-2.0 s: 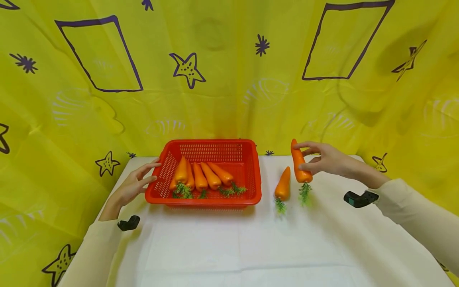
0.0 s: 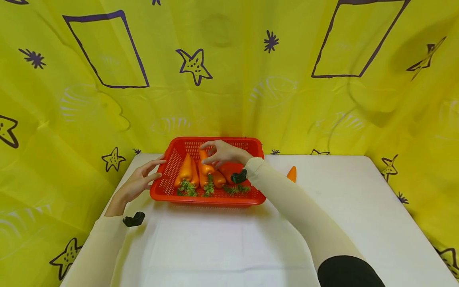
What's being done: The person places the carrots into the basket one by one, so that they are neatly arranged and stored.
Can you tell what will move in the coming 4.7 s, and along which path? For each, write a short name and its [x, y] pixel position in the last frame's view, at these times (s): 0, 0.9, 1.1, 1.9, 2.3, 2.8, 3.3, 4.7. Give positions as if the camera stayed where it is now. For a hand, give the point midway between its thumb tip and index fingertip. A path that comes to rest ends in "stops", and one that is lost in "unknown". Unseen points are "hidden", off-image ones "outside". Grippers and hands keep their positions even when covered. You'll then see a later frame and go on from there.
orange toy carrot with green leaves: [206, 163] [198, 169] stops
right hand: [203, 156] [195, 164] [196, 164] [200, 161] [212, 157] [246, 152] [295, 157] [297, 174]

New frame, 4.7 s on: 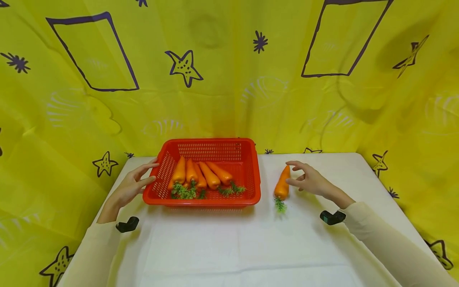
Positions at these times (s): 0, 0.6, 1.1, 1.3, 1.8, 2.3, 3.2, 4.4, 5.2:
orange toy carrot with green leaves: [283, 183] [281, 184] [280, 184] [280, 184] [281, 185] [282, 187] [293, 157] [255, 152] [221, 158]
right hand: [290, 173] [283, 177] [282, 178] [282, 179] [282, 180] [282, 181] [297, 149] [259, 144] [223, 154]

